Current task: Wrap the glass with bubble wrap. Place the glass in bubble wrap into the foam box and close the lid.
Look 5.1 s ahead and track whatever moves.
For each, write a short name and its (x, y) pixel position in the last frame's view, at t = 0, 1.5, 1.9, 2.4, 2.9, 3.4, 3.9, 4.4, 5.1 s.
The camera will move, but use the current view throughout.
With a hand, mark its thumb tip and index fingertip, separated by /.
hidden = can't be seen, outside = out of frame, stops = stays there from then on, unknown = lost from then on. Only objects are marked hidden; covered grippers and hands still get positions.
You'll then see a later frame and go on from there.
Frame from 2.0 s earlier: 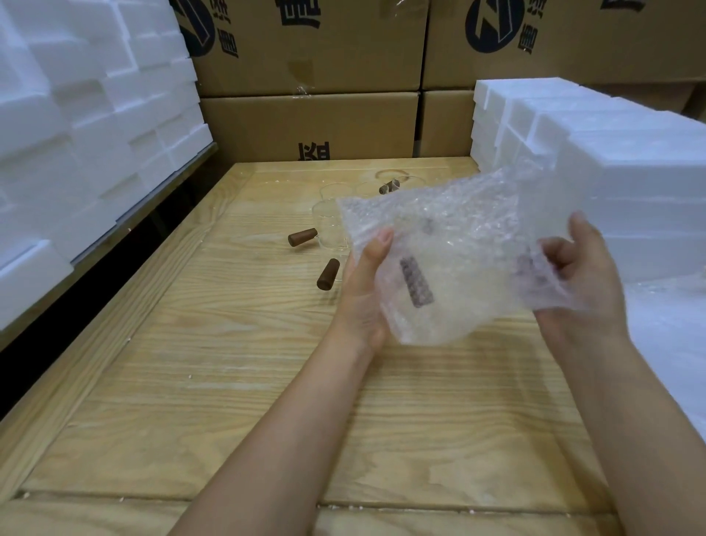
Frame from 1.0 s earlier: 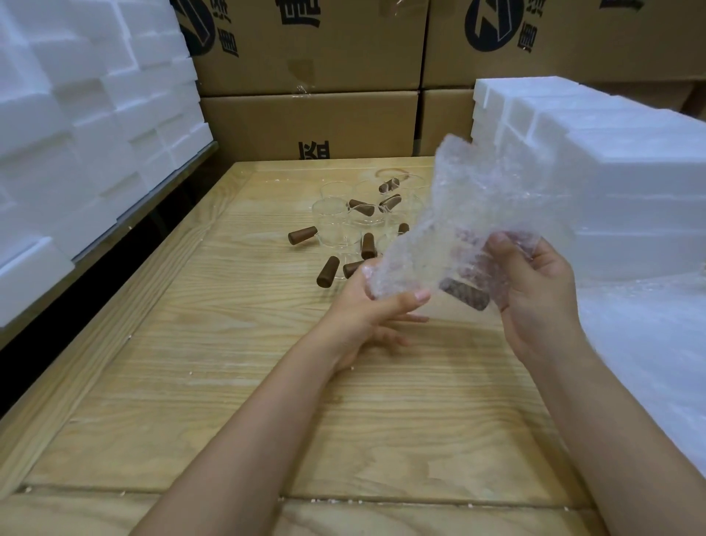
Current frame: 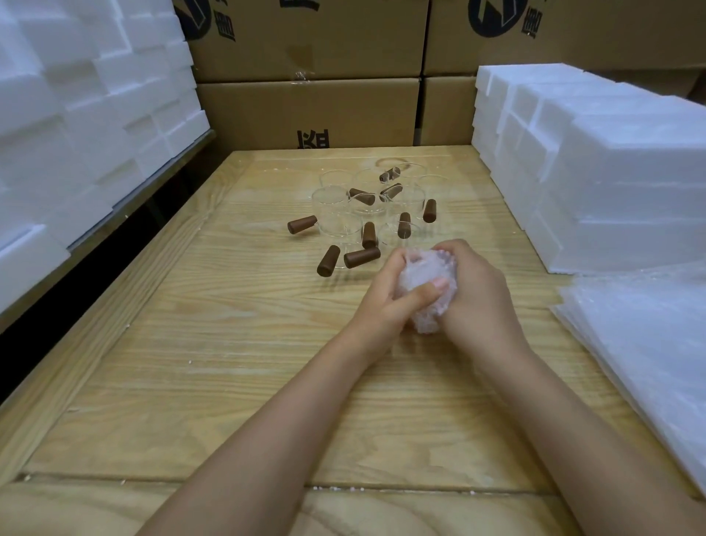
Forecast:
glass cup with wooden handle: (426, 290) (424, 283) (446, 291) (416, 268) (389, 250) (256, 244) (267, 253) stops
bubble wrap bag: (426, 287) (424, 279) (446, 289) (419, 267) (394, 248) (260, 242) (269, 251) stops
white foam box half: (644, 149) (644, 149) (644, 149) (644, 149) (644, 149) (644, 149) (644, 149) (644, 149) (533, 218)
white foam box half: (640, 201) (640, 201) (640, 201) (640, 201) (640, 201) (640, 201) (640, 201) (640, 201) (540, 265)
left hand: (437, 286)/(434, 265) (415, 287)/(436, 256) (464, 329)/(452, 244) (436, 285)/(408, 236) (398, 251)/(378, 211) (271, 250)/(240, 219) (283, 269)/(245, 232) unknown
right hand: (417, 281)/(431, 244) (428, 281)/(424, 251) (458, 277)/(446, 279) (458, 251)/(455, 243) (463, 235)/(445, 230) (467, 236)/(440, 243) (440, 262)/(431, 254) unknown

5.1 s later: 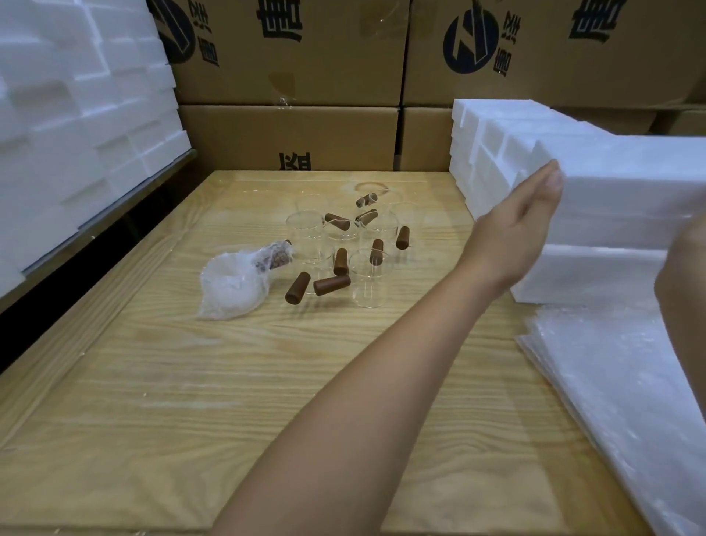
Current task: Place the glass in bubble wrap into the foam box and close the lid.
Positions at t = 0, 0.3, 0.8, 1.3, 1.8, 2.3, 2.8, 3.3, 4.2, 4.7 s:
glass cup with wooden handle: (235, 283) (235, 283) (235, 283) (235, 283) (235, 283) (235, 283) (235, 283) (213, 257) (355, 225) (358, 235)
bubble wrap bag: (237, 282) (237, 282) (237, 282) (237, 282) (237, 282) (237, 282) (237, 282) (216, 256) (358, 224) (360, 233)
white foam box half: (488, 258) (454, 278) (408, 305) (382, 294) (392, 376) (384, 401) stops
white foam box half: (505, 298) (462, 325) (385, 373) (369, 356) (355, 322) stops

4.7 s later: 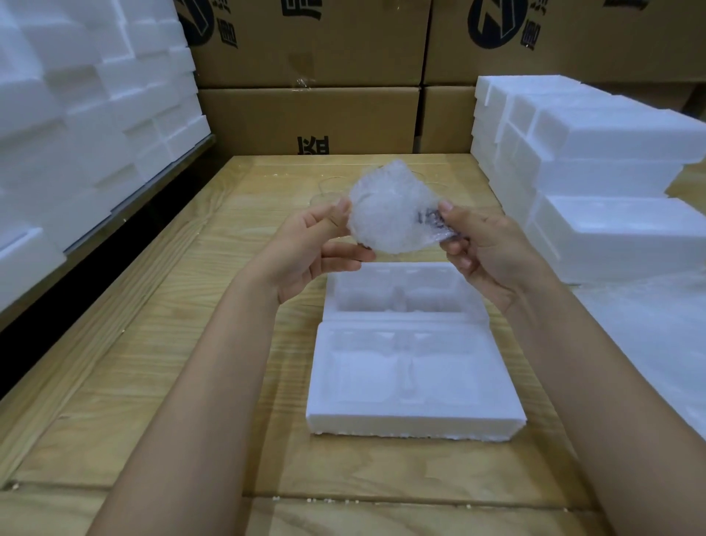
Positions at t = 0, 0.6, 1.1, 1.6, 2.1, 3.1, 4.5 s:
glass cup with wooden handle: (392, 212) (380, 237) (384, 267) (364, 349) (361, 361) (366, 373) (366, 373)
bubble wrap bag: (394, 210) (382, 237) (386, 267) (366, 351) (363, 361) (368, 374) (368, 374)
white foam box half: (404, 292) (404, 292) (404, 292) (404, 292) (404, 292) (404, 292) (426, 310)
left hand: (350, 200)/(373, 215) (344, 248)/(360, 209) (340, 271)/(362, 221) (331, 337)/(359, 287) (328, 356)/(355, 320) (306, 261)/(314, 278) (304, 296)/(303, 297)
right hand: (435, 204)/(436, 215) (433, 250)/(429, 226) (436, 275)/(444, 256) (418, 350)/(421, 331) (406, 364)/(412, 355) (487, 259)/(480, 294) (549, 285)/(556, 288)

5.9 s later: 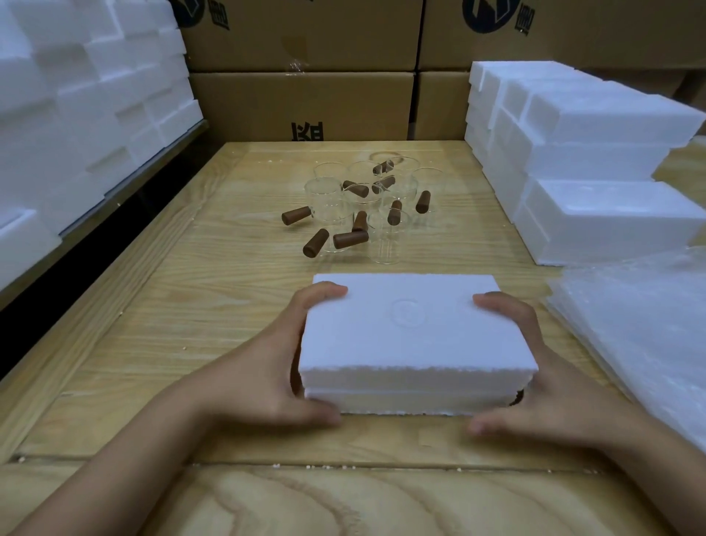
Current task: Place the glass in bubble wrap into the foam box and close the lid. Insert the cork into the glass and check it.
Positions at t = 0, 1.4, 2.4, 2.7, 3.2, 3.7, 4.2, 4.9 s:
white foam box half: (413, 398) (404, 279) (242, 142) (255, 176) (262, 178) stops
white foam box half: (413, 332) (410, 227) (241, 106) (252, 145) (260, 147) stops
left hand: (340, 424)/(346, 293) (316, 182)/(346, 184) (191, 103)/(209, 98) (212, 142)/(222, 141) (215, 137)/(220, 141) (261, 79)/(279, 109) (334, 228)/(335, 257) (339, 226)/(339, 257)
right hand: (470, 440)/(476, 302) (460, 293)/(466, 209) (294, 100)/(286, 99) (296, 140)/(287, 142) (296, 132)/(296, 142) (393, 57)/(378, 51) (461, 233)/(448, 225) (441, 199)/(436, 208)

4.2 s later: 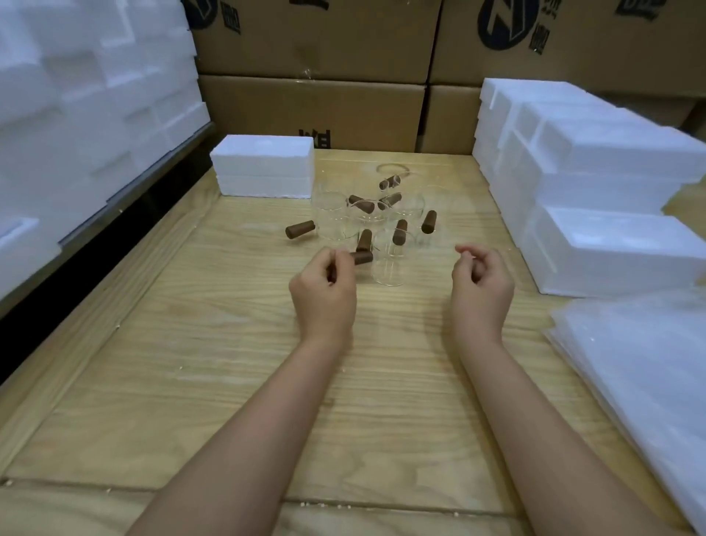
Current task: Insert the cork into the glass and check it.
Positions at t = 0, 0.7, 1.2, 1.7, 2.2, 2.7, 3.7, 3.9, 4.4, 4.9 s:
glass cup with wooden handle: (429, 208) (438, 211) (456, 259) (416, 289) (417, 295) (417, 297) (397, 278) (400, 280) (417, 296) (418, 295)
left hand: (339, 250)/(339, 282) (343, 247)/(342, 280) (423, 293)/(382, 225) (438, 329)/(427, 259) (418, 324)/(424, 262) (411, 323)/(426, 262) (418, 310)/(405, 256) (413, 304)/(407, 255) (415, 316)/(423, 261) (407, 315)/(420, 263)
right hand: (466, 260)/(454, 252) (447, 220)/(442, 228) (518, 257)/(500, 251) (471, 273)/(460, 272) (428, 254)/(443, 279) (385, 285)/(435, 278) (390, 305)/(412, 253) (381, 312)/(416, 262) (411, 261)/(433, 276) (385, 274)/(426, 273)

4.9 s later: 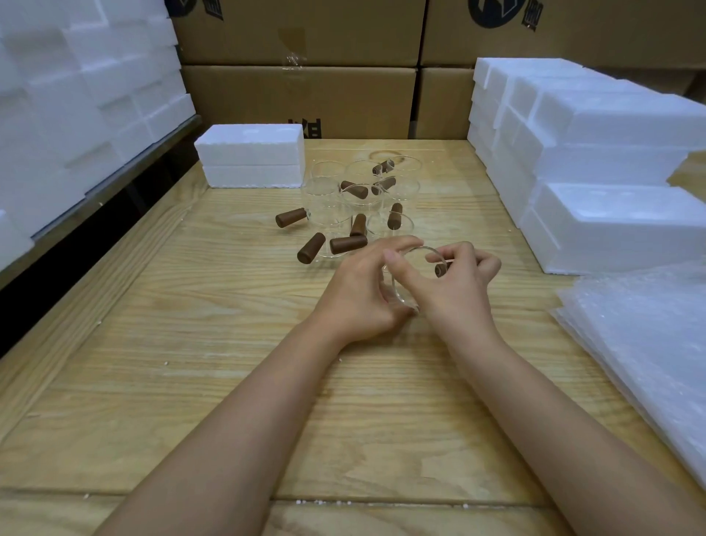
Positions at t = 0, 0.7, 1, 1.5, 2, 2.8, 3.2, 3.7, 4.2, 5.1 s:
glass cup with wooden handle: (416, 277) (393, 258) (394, 263) (408, 278) (387, 250) (400, 262) (412, 274) (412, 269) (391, 256) (419, 280)
left hand: (405, 300)/(417, 244) (410, 289)/(405, 224) (411, 289)/(410, 224) (406, 299)/(419, 242) (411, 289)/(395, 221) (430, 287)/(406, 223) (427, 297)/(410, 238) (425, 302)/(412, 245) (430, 274)/(404, 229) (426, 301)/(413, 249)
right hand: (380, 256)/(424, 254) (405, 270)/(408, 237) (412, 246)/(413, 246) (375, 269)/(424, 251) (434, 251)/(434, 226) (446, 233)/(444, 255) (425, 231)/(439, 244) (373, 282)/(414, 243) (411, 257)/(406, 226) (416, 236)/(432, 260)

